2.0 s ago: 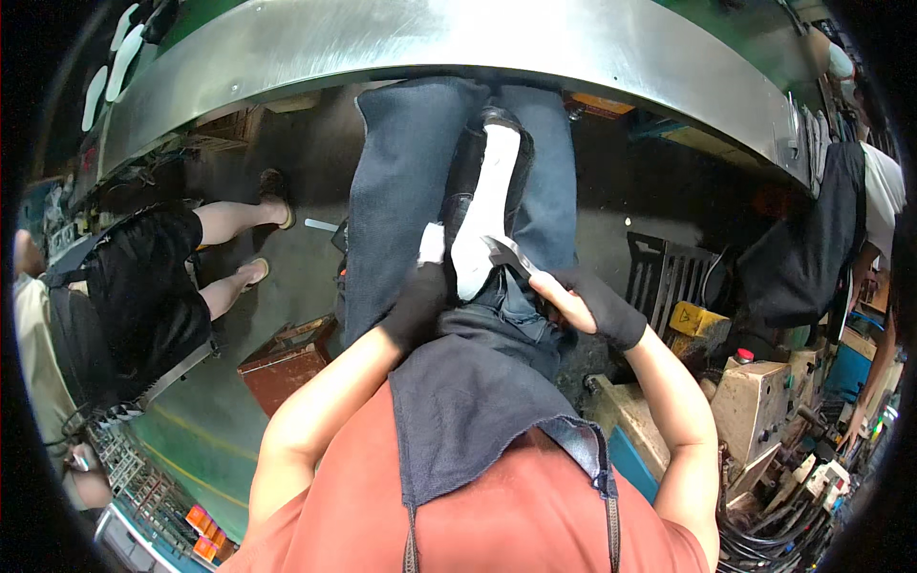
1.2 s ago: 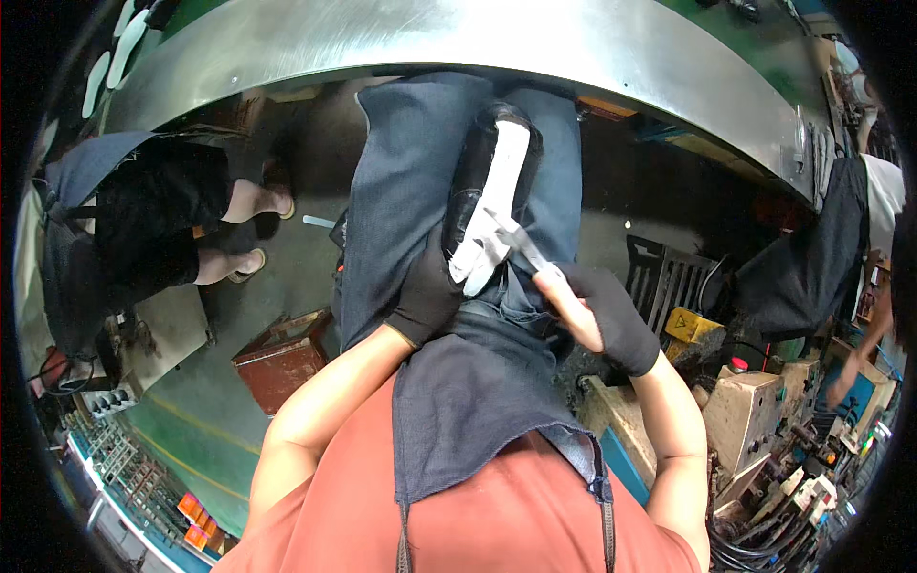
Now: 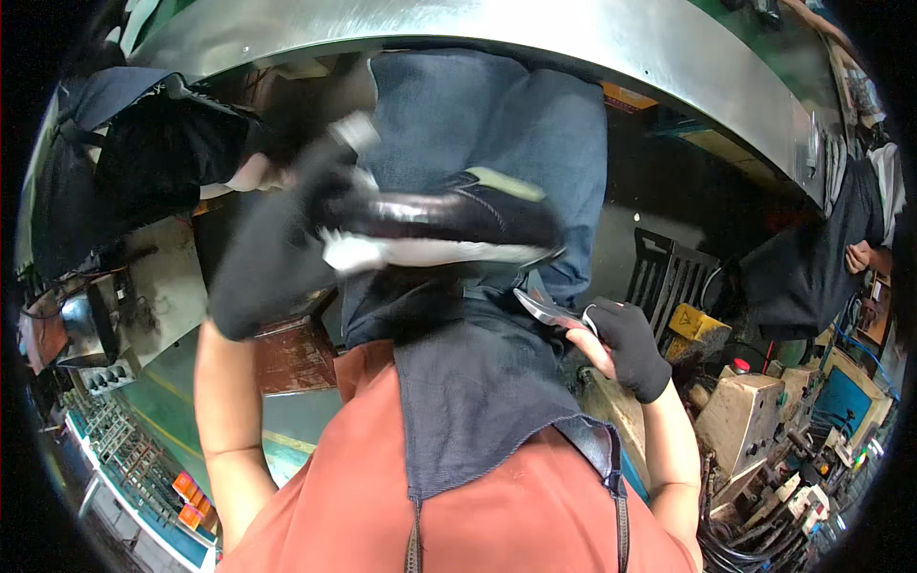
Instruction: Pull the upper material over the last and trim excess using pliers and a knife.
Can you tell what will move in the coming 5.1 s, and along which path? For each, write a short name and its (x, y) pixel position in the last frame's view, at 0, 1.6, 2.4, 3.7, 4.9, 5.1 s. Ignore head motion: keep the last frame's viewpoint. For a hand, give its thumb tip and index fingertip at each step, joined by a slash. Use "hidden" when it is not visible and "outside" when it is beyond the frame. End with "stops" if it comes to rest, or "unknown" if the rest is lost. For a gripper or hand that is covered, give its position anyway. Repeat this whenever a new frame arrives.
metal lasting pliers: (550, 311) (529, 218) (589, 235) (562, 217) (554, 188) (548, 192)
black leather shoe on last: (441, 226) (497, 158) (511, 174) (511, 185) outside outside
left hand: (384, 264)/(365, 137) (482, 168)/(505, 149) (514, 174)/(486, 125) (520, 226)/(496, 133) outside outside
right hand: (568, 336)/(586, 331) (541, 244)/(559, 246) (598, 252)/(630, 255) (561, 249)/(556, 269) (566, 191)/(539, 208) (561, 198)/(531, 231)

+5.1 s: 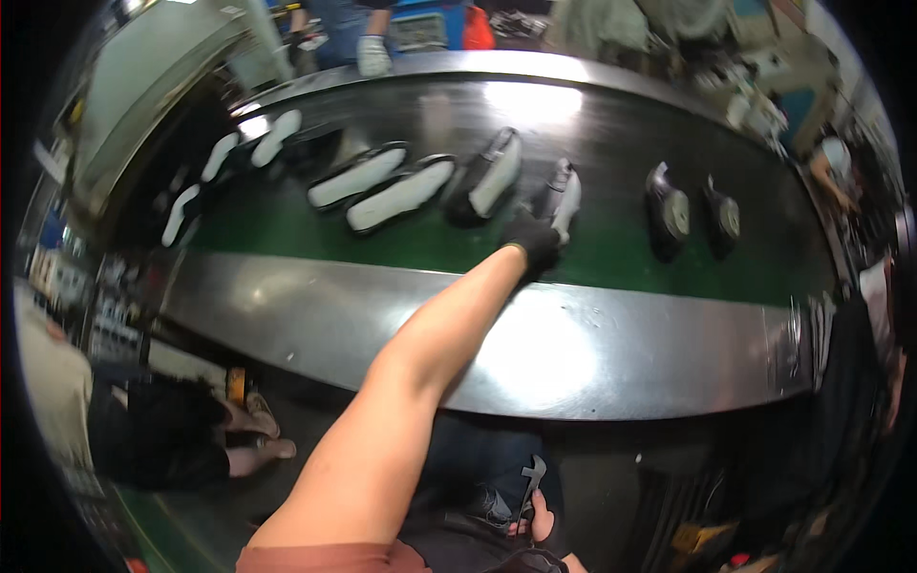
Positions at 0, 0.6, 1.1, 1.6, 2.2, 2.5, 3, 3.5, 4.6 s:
metal lasting pliers: (532, 484) (539, 532) (495, 500) (476, 524) outside outside (501, 516) (498, 513) (498, 547)
black leather shoe on last: (556, 205) (433, 524) (470, 503) (447, 528) (431, 572) outside (483, 499) (491, 496) (493, 491)
left hand: (562, 237)/(549, 224) (443, 524)/(446, 489) (450, 427)/(494, 449) (425, 484)/(481, 493) (395, 537)/(462, 524) (415, 538)/(463, 525) (471, 504)/(458, 462) (479, 523)/(459, 481) (472, 531)/(455, 491)
right hand: (540, 491)/(515, 512) (543, 548)/(509, 558) (491, 520)/(464, 519) (464, 550)/(459, 549) outside outside (507, 528)/(493, 539) (507, 530)/(533, 526) (504, 569)/(512, 572)

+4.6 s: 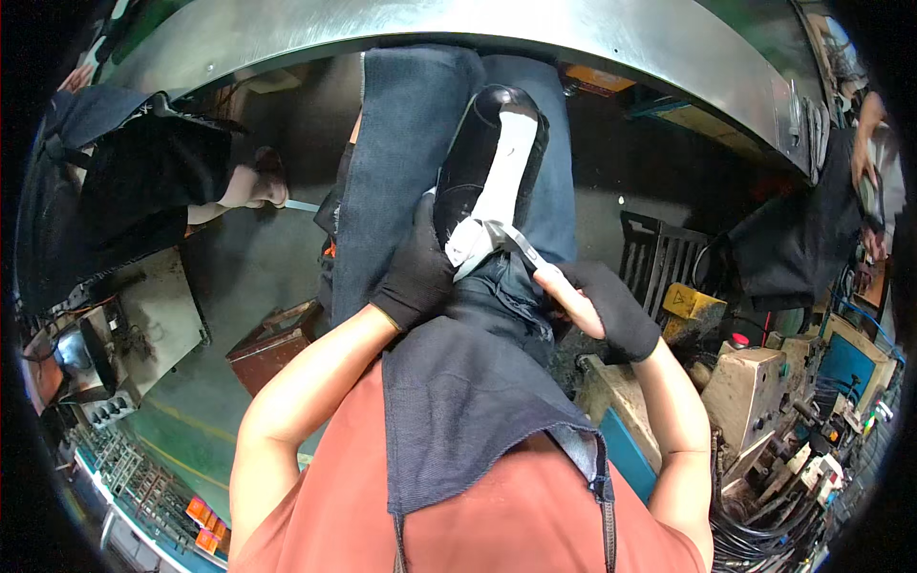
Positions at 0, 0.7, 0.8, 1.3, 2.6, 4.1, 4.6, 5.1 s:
metal lasting pliers: (519, 246) (532, 255) (580, 274) (505, 234) (548, 232) (535, 220) (506, 161) (554, 210)
black leather shoe on last: (491, 172) (475, 205) (378, 224) (521, 180) (482, 144) (487, 158) (490, 169) (475, 163)
left hand: (475, 235)/(439, 188) (428, 289)/(406, 199) (378, 257)/(342, 131) (476, 251)/(450, 188) (464, 181)/(430, 131) (462, 154)/(476, 142) (503, 205)/(483, 134) (490, 208)/(476, 158)
right hand: (537, 278)/(542, 289) (532, 289)/(536, 303) (568, 302)/(560, 322) (533, 258)/(551, 263) (571, 271)/(596, 263) (542, 254)/(546, 265) (528, 197)/(532, 216) (559, 241)/(525, 288)

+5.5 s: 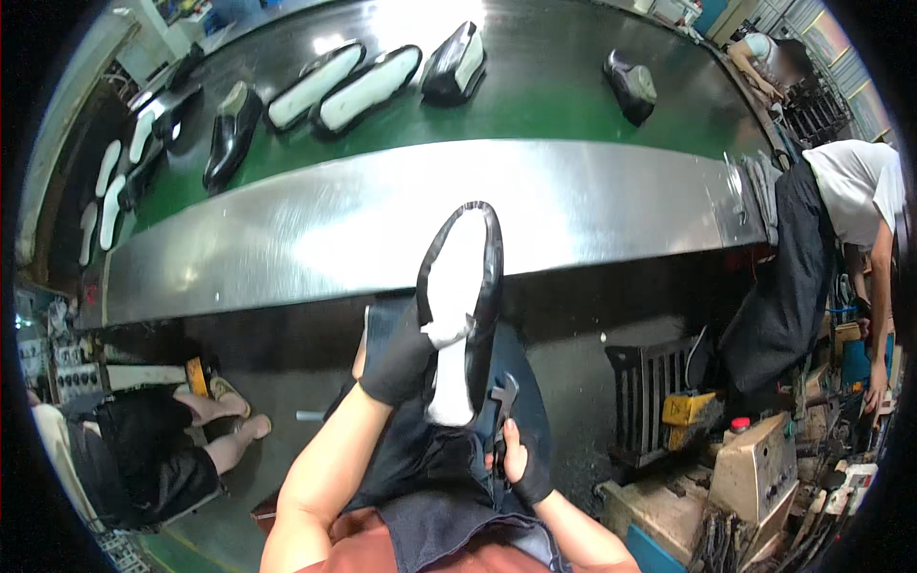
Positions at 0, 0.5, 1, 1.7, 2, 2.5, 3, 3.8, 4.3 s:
metal lasting pliers: (503, 405) (478, 347) (478, 360) (457, 439) (416, 424) (421, 466) (426, 507) (424, 495) (452, 391)
black leather shoe on last: (460, 308) (544, 82) (544, 82) (544, 82) (544, 82) hidden hidden hidden hidden
black leather shoe on last: (454, 64) (454, 64) (443, 99) (387, 420) (393, 433) (405, 509) (407, 441) (411, 449) (422, 412)
left hand: (459, 319)/(461, 302) (513, 107)/(489, 77) (392, 137)/(399, 124) (337, 336)/(390, 354) (329, 352)/(413, 368) (350, 466)/(422, 434) (361, 420)/(407, 382) (354, 421)/(404, 398) (406, 416)/(390, 385)
right hand: (509, 421)/(487, 453) (486, 355)/(472, 381) (482, 369)/(470, 393) (473, 473)/(462, 487) (425, 450)/(427, 467) (460, 540)/(464, 517) (434, 526)/(444, 509) (435, 519)/(441, 505) (462, 406)/(462, 423)

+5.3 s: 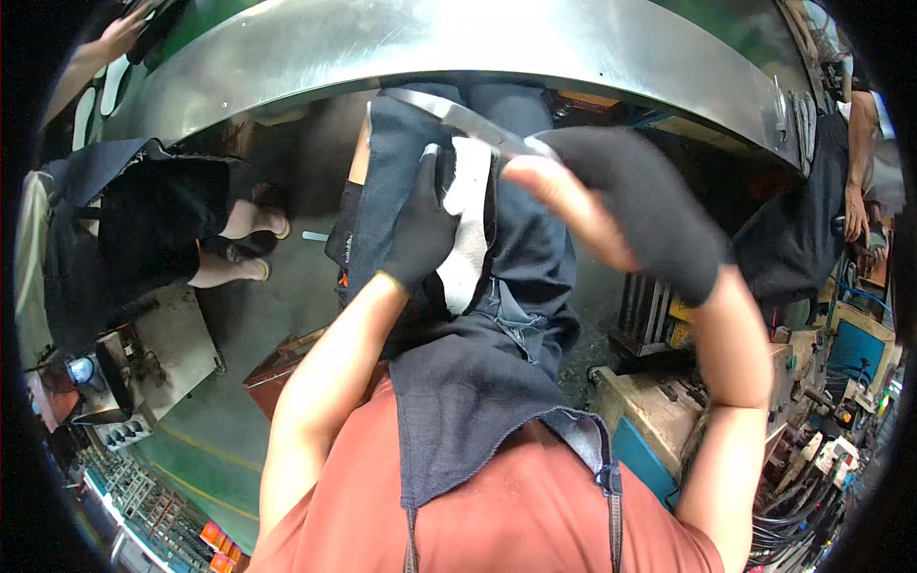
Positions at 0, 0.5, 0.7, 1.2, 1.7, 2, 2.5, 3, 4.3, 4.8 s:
metal lasting pliers: (473, 126) (534, 247) (480, 200) (454, 354) (569, 263) (537, 254) (519, 242) (504, 224) (482, 258) (547, 256)
black leather shoe on last: (466, 222) (481, 205) (484, 216) (489, 206) (461, 191) (522, 191) (500, 169) (470, 173) (510, 169) (506, 190)
left hand: (471, 200)/(439, 159) (466, 245)/(467, 234) (476, 258)/(474, 243) (478, 291)/(470, 259) (460, 179)/(440, 114) (495, 251)/(472, 207) (469, 196)/(472, 185) (451, 190)/(452, 180) (510, 193)/(472, 141) (503, 176)/(490, 148)
right hand: (537, 199)/(571, 202) (554, 267)/(555, 286) (519, 265)/(515, 266) (493, 347)/(511, 325) (581, 305)/(585, 317) (557, 276)/(568, 284) (543, 244)/(559, 261) (522, 258)/(531, 256) (539, 287)/(577, 270) (573, 294)/(589, 298)

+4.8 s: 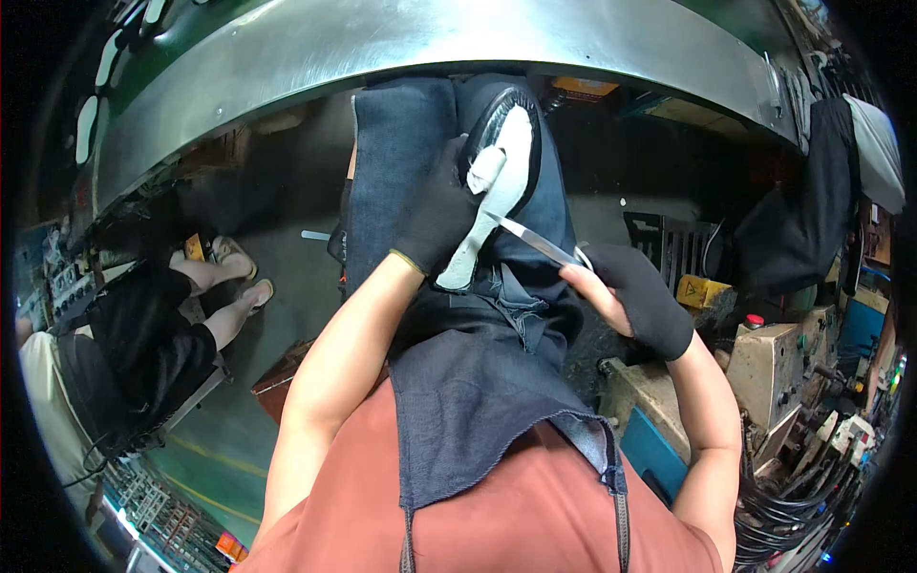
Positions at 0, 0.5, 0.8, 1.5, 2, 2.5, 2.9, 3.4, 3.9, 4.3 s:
metal lasting pliers: (537, 244) (578, 218) (523, 238) (507, 192) (507, 227) (508, 210) (508, 194) (529, 196) (559, 186) (482, 174)
black leather shoe on last: (494, 183) (479, 188) (479, 126) outside stops
black leather shoe on last: hidden hidden outside outside outside outside outside outside (439, 153) (457, 160)
left hand: (486, 167)/(471, 141) (496, 218)/(461, 146) (519, 79)/(509, 64) (412, 120)/(402, 118) (284, 137)/(280, 139) outside outside (366, 4)/outside (445, 119)/(450, 71) (442, 27)/(495, 74)
right hand: (567, 279)/(585, 282) (577, 253)/(558, 284) (526, 259)/(521, 281) (513, 211)/(504, 229) (506, 249)/(500, 257) (510, 230)/(512, 250) (506, 210)/(507, 217) (521, 223)/(513, 237) (553, 236)/(530, 264) (511, 202)/(482, 211)

